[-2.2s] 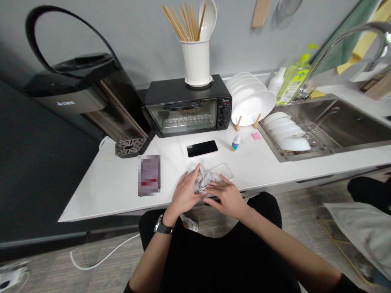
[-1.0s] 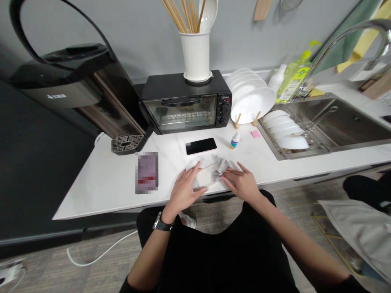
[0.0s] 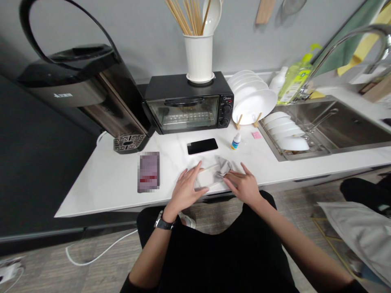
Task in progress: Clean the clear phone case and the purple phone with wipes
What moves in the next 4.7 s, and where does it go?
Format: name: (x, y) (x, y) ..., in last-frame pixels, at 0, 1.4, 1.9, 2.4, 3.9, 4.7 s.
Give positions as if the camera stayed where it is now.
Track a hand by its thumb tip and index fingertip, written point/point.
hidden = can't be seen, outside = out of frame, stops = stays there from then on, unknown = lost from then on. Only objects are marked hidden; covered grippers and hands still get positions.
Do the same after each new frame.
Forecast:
light grey wipe cloth: (224, 168) (205, 177) (203, 179) (205, 177) (206, 177) (211, 173)
right hand: (223, 180)/(220, 179) (207, 195)/(204, 189) (201, 199)/(200, 191) (202, 200)/(201, 190) (205, 197)/(203, 190) (210, 191)/(207, 185)

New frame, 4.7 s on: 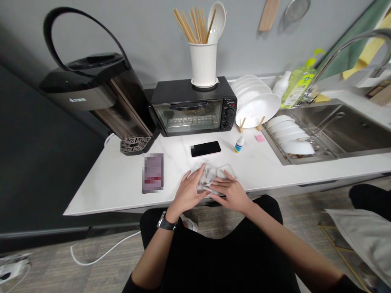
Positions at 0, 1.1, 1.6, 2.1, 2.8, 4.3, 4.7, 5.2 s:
clear phone case: (218, 177) (215, 180) (215, 180) (217, 179) (215, 179) (215, 181) (215, 176) (213, 169)
light grey wipe cloth: (213, 175) (227, 175) (210, 175) (204, 178) (209, 177) (230, 178) (203, 178) (241, 168)
left hand: (209, 191)/(205, 164) (210, 191)/(204, 163) (210, 190)/(204, 163) (210, 191)/(204, 163) (210, 193)/(204, 165) (212, 192)/(207, 164) (205, 187)/(199, 161) (204, 177)/(198, 156)
right hand: (212, 194)/(210, 188) (231, 195)/(227, 192) (214, 192)/(209, 184) (201, 203)/(200, 190) (206, 195)/(205, 188) (232, 191)/(230, 185) (198, 199)/(199, 194) (245, 168)/(244, 163)

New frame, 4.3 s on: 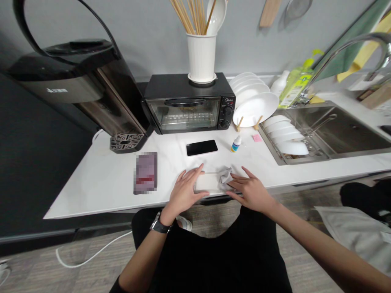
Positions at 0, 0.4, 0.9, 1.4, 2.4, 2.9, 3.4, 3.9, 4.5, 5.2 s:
clear phone case: (212, 181) (212, 176) (210, 169) (213, 167) (212, 170) stops
light grey wipe cloth: (227, 178) (199, 178) (238, 168) (211, 171) (221, 165) (206, 179) (204, 182) (201, 184) (203, 182) (223, 168)
left hand: (208, 193)/(203, 164) (201, 187)/(196, 161) (200, 177)/(195, 156) (205, 178)/(206, 182) (204, 178)/(208, 176) (200, 182)/(203, 186) (199, 182)/(202, 187) (200, 183)/(201, 189) (199, 183)/(202, 187) (203, 179)/(209, 177)
right hand: (228, 192)/(227, 185) (194, 200)/(194, 194) (243, 168)/(241, 163) (216, 177)/(208, 169) (220, 179)/(225, 159) (203, 193)/(206, 170) (198, 200)/(199, 175) (192, 208)/(193, 180) (194, 203)/(196, 176) (217, 182)/(222, 160)

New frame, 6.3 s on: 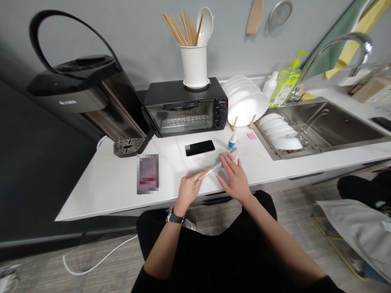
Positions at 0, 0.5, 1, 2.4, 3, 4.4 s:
light grey wipe cloth: (232, 158) (218, 168) (209, 172) (213, 173) (198, 181) (201, 181)
left hand: (203, 177)/(208, 175) (202, 177)/(207, 174) (199, 178)/(204, 180) (199, 178)/(206, 177) (197, 178)/(200, 185) (198, 179)/(204, 180)
right hand: (217, 177)/(221, 156) (215, 180)/(219, 160) (208, 188)/(207, 167) (204, 191)/(205, 170) (196, 201)/(195, 178) (194, 189)/(195, 167)

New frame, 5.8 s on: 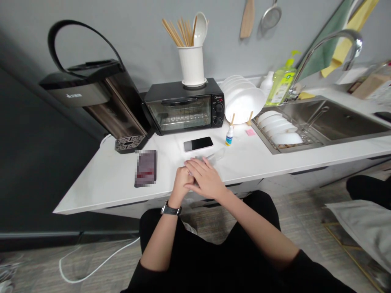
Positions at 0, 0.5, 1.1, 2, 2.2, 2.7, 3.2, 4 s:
light grey wipe cloth: (193, 171) (192, 174) (201, 169) (196, 172) (217, 156) (212, 158) (213, 157) (190, 172)
left hand: (194, 171)/(197, 176) (193, 173)/(197, 176) (196, 171)/(202, 172) (195, 172)/(200, 170) (200, 168)/(205, 163) (198, 168)/(202, 169) (198, 167)/(203, 167) (194, 171)/(197, 174)
right hand: (185, 186)/(184, 164) (185, 187)/(186, 164) (196, 176)/(197, 156) (190, 180)/(191, 161) (207, 159)/(210, 149) (199, 163)/(203, 149) (201, 163)/(204, 149) (184, 186)/(184, 164)

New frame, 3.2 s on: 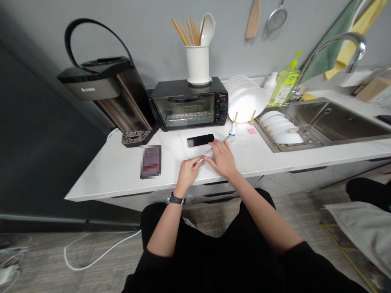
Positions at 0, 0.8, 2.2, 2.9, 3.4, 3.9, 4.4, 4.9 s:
light grey wipe cloth: (215, 152) (193, 166) (203, 160) (218, 154) (200, 164) (195, 166) (201, 164) (211, 153)
left hand: (201, 162)/(205, 163) (197, 166)/(199, 169) (201, 164)/(201, 170) (203, 162)/(205, 166) (199, 165)/(200, 172) (195, 167)/(198, 171) (199, 166)/(200, 172) (211, 156)/(209, 155)
right hand: (204, 158)/(207, 145) (187, 179)/(188, 158) (202, 153)/(203, 151) (212, 144)/(214, 150) (198, 155)/(204, 159) (191, 162)/(193, 158) (196, 166)/(199, 157) (213, 141)/(199, 151)

